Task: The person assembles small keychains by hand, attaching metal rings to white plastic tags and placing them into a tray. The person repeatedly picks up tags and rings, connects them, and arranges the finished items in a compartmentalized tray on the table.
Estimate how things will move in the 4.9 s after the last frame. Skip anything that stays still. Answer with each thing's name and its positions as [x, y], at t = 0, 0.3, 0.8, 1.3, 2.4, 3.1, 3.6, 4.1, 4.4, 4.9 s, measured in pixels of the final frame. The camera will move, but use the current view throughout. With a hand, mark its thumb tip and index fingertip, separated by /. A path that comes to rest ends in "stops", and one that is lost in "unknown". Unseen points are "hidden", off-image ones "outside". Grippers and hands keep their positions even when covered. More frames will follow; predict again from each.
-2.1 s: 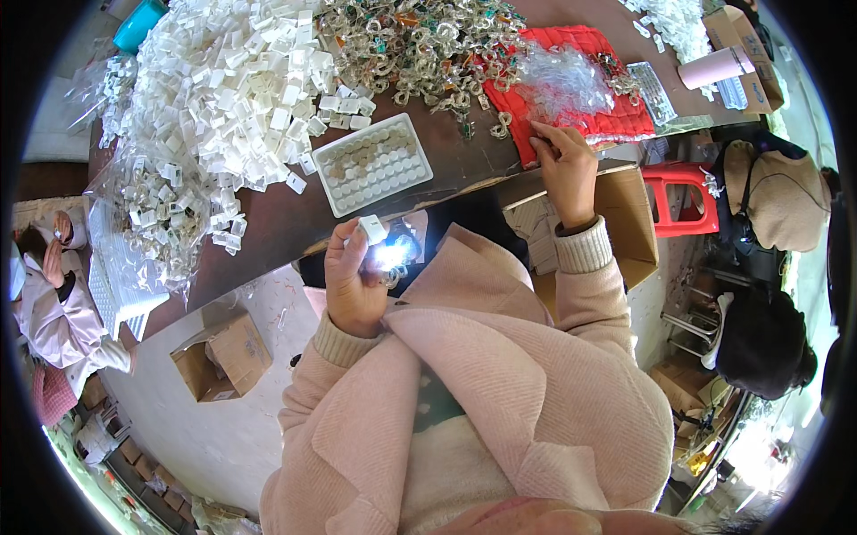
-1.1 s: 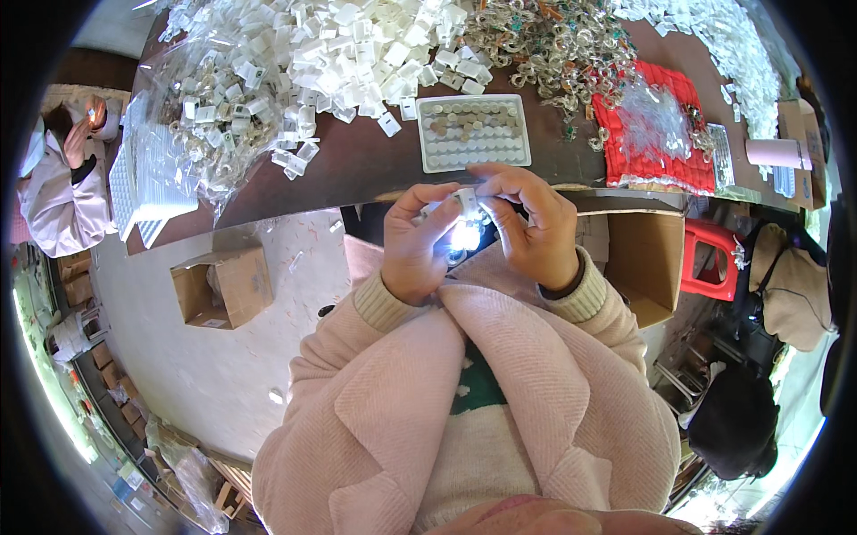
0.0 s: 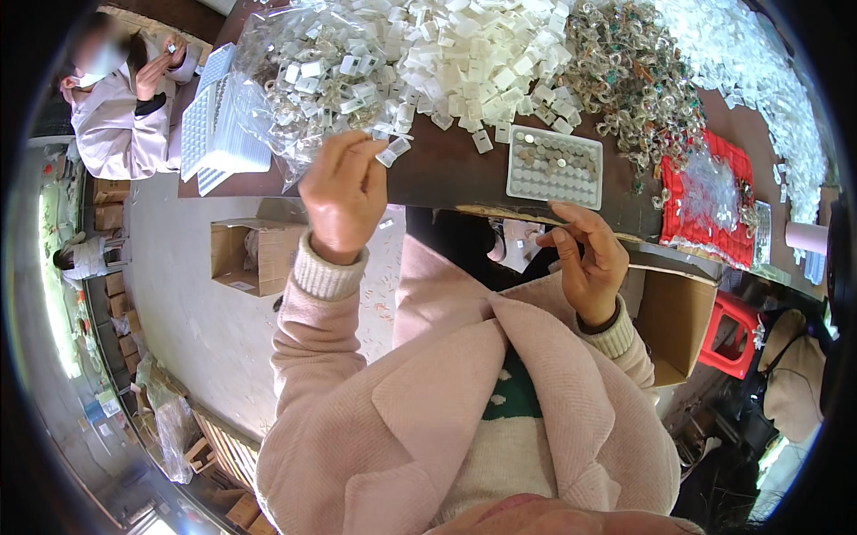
white hinged plastic case: hidden hidden [408, 151] [489, 201] [520, 201] [513, 206] [504, 199] [509, 202] [499, 194] [484, 183]
ring chain with LED: [660, 199] [660, 199] [660, 199] [662, 180] [555, 215] [569, 238] [559, 249] [562, 238] [557, 224] [525, 226]
left hand: [371, 160]/[376, 137] [362, 158]/[370, 148] [398, 162]/[399, 152] [492, 220]/[496, 197] [522, 215]/[526, 194] [519, 235]/[512, 212] [506, 228]/[494, 209] [510, 229]/[491, 215] [496, 220]/[483, 203] [479, 206]/[472, 192]
right hand: [560, 230]/[557, 206] [549, 228]/[544, 206] [671, 207]/[674, 196] [655, 174]/[666, 171] [570, 222]/[568, 206] [540, 228]/[540, 214] [525, 244]/[524, 224] [535, 227]/[551, 220] [524, 230]/[544, 219] [531, 234]/[534, 204]

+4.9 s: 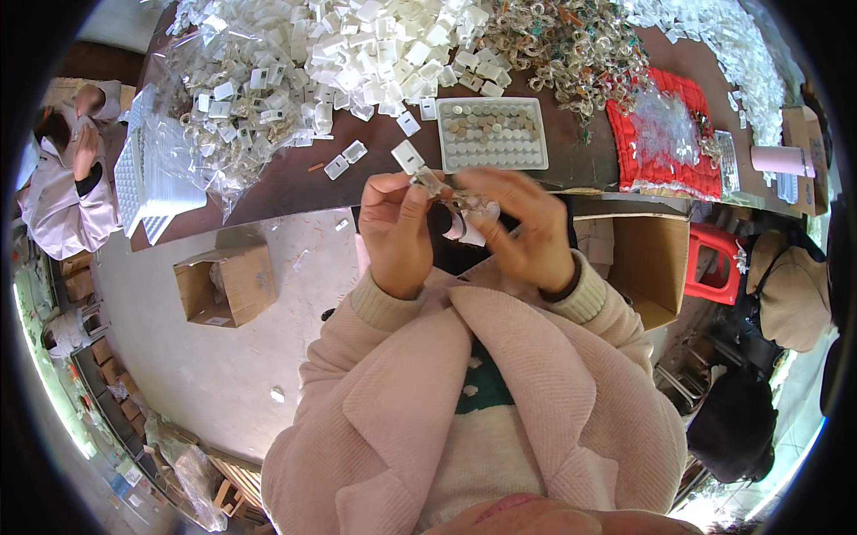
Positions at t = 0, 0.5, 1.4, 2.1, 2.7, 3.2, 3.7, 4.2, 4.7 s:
white hinged plastic case: [416, 167] [413, 165] [436, 173] [424, 163] [426, 163] [428, 172] [443, 196] [431, 196] [457, 198]
ring chain with LED: [469, 203] [441, 216] [456, 224] [445, 222] [447, 221] [443, 233] [446, 253] [449, 247] [459, 239]
left hand: [416, 192]/[405, 179] [405, 187]/[401, 174] [424, 199]/[423, 182] [418, 185]/[416, 172] [411, 185]/[415, 174] [413, 194]/[415, 181] [417, 204]/[434, 190] [407, 196]/[435, 177] [439, 193]/[453, 191]
right hand: [477, 209]/[472, 179] [487, 145]/[483, 133] [461, 201]/[450, 182] [455, 193]/[437, 165] [448, 171]/[443, 162] [450, 211]/[435, 190] [452, 184]/[446, 163] [444, 209]/[438, 201] [556, 187]/[553, 171]

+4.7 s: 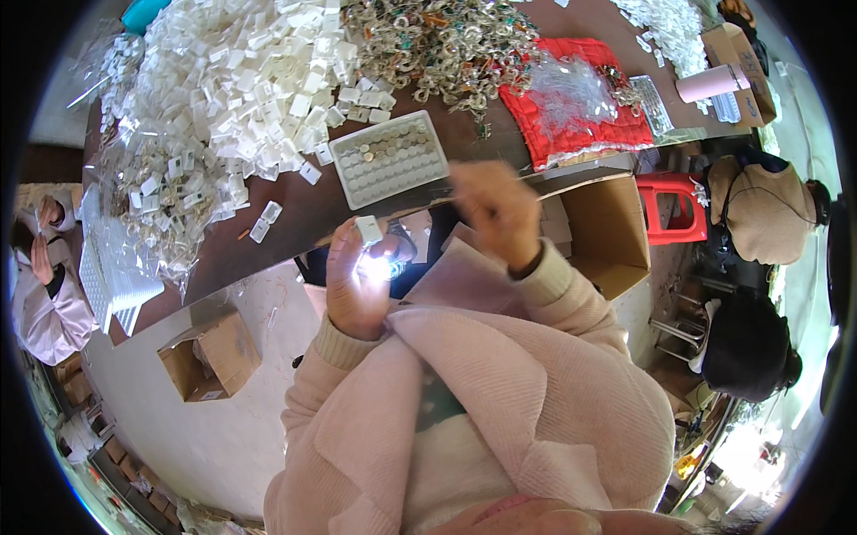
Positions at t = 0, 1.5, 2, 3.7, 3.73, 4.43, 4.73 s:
white hinged plastic case: [368, 230] [394, 229] [389, 237] hidden hidden hidden hidden
ring chain with LED: [380, 267] [409, 266] [403, 272] hidden hidden hidden hidden
white hinged plastic case: [265, 221] [265, 221] [265, 221] [334, 219] [336, 219] [346, 221] [359, 214]
ring chain with LED: hidden hidden hidden hidden hidden [507, 75] [426, 196]
left hand: [349, 231]/[363, 224] [372, 235]/[377, 215] [375, 240]/[373, 225] [345, 225]/[354, 209] [346, 225]/[354, 210] [352, 232]/[361, 211] [366, 227]/[367, 204]
right hand: [462, 190]/[452, 176] [412, 214]/[410, 212] [403, 225]/[400, 224] [485, 142]/[467, 122] [491, 141]/[472, 122] [493, 90]/[508, 76] [411, 203]/[409, 180]

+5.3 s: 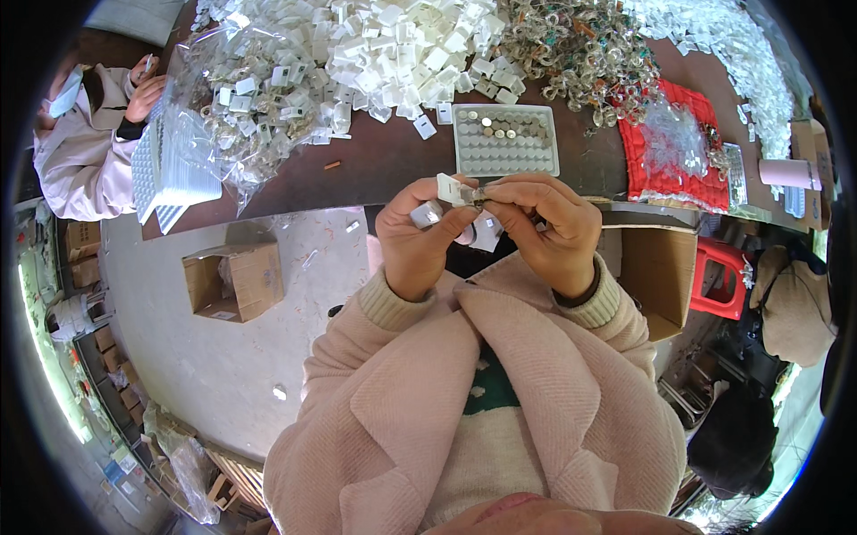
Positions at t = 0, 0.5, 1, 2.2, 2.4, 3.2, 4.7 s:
white hinged plastic case: [455, 191] [456, 198] [445, 178] [435, 179] [440, 178] [442, 167] [443, 164]
ring chain with LED: [502, 201] [502, 214] [496, 215] [483, 224] [486, 223] [459, 221] [459, 219]
small white plastic case: [426, 214] [424, 223] [418, 221] [410, 221] [412, 220] [411, 199] [412, 197]
left hand: [468, 209]/[458, 184] [469, 223]/[456, 193] [451, 205]/[432, 189] [439, 210]/[425, 191] [444, 209]/[430, 191] [433, 186]/[429, 175] [435, 181]/[435, 170]
right hand: [497, 205]/[494, 190] [488, 218]/[481, 199] [471, 217]/[470, 188] [467, 217]/[454, 188] [469, 219]/[458, 190] [508, 139]/[504, 128] [493, 145]/[490, 134]

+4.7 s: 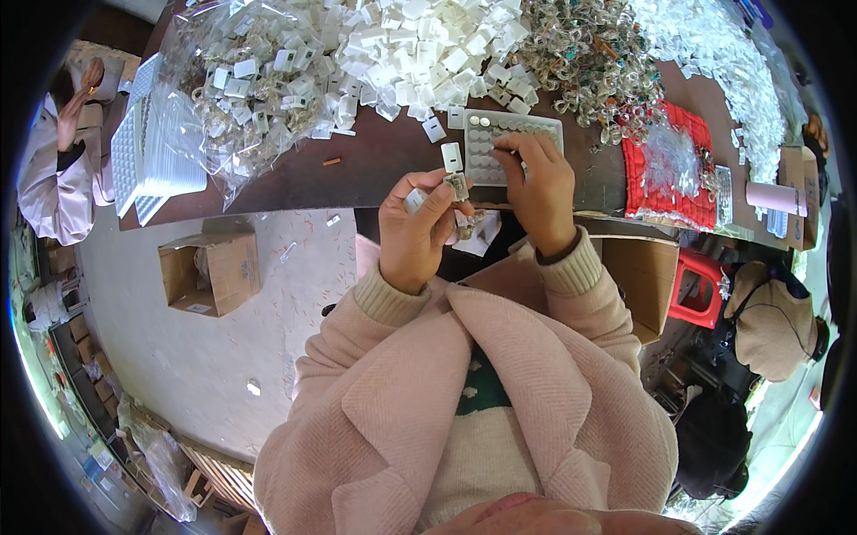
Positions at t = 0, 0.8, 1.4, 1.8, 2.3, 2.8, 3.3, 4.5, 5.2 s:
white hinged plastic case: [454, 171] [448, 169] [524, 227] [523, 230] [508, 226] [504, 216] [508, 212] [497, 218] [491, 216]
ring chain with LED: [463, 227] [432, 230] [504, 270] [514, 280] [502, 272] [511, 255] [512, 253] [494, 254] [489, 249]
small white plastic case: [415, 202] hidden hidden [472, 240] [470, 226] [472, 217] [479, 211] [463, 216] [458, 217]
left hand: [441, 187]/[442, 175] [431, 201]/[448, 181] [499, 231]/[508, 216] [502, 235]/[507, 221] [482, 215]/[494, 211] [490, 203]/[502, 203] [497, 204]/[501, 197] [480, 207]/[490, 203] [476, 207]/[485, 201]
right hand: [502, 154]/[501, 143] [470, 227]/[473, 212] [546, 233]/[555, 222] [530, 233]/[539, 218] [514, 242]/[525, 233] [568, 225]/[577, 204] [623, 174]/[627, 165] [607, 158]/[610, 147] [605, 161]/[609, 151]

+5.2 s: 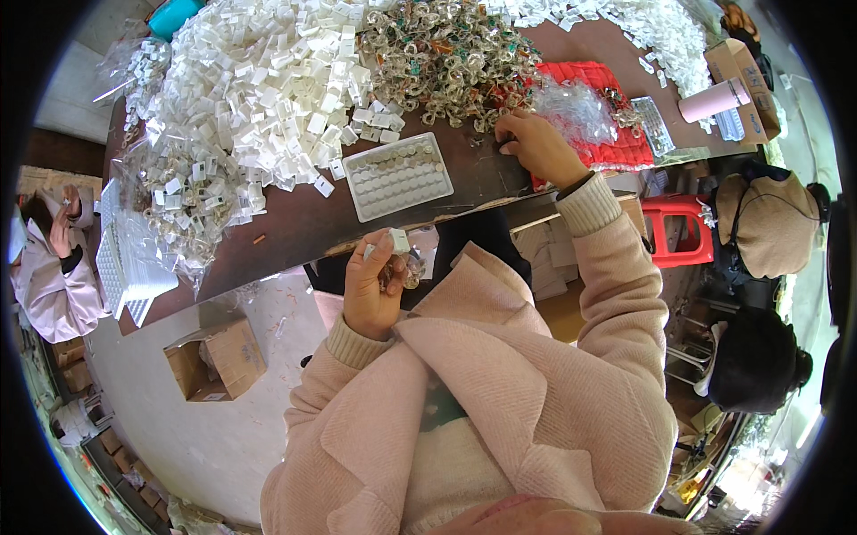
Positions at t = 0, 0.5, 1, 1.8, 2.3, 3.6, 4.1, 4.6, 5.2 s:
right hand: [505, 147]/[504, 137] [519, 172]/[516, 153] [504, 203]/[508, 178] [557, 162]/[557, 149] [556, 163]/[555, 156] [568, 151]/[566, 142] [553, 157]/[555, 150] [562, 149]/[562, 143] [546, 159]/[542, 151]

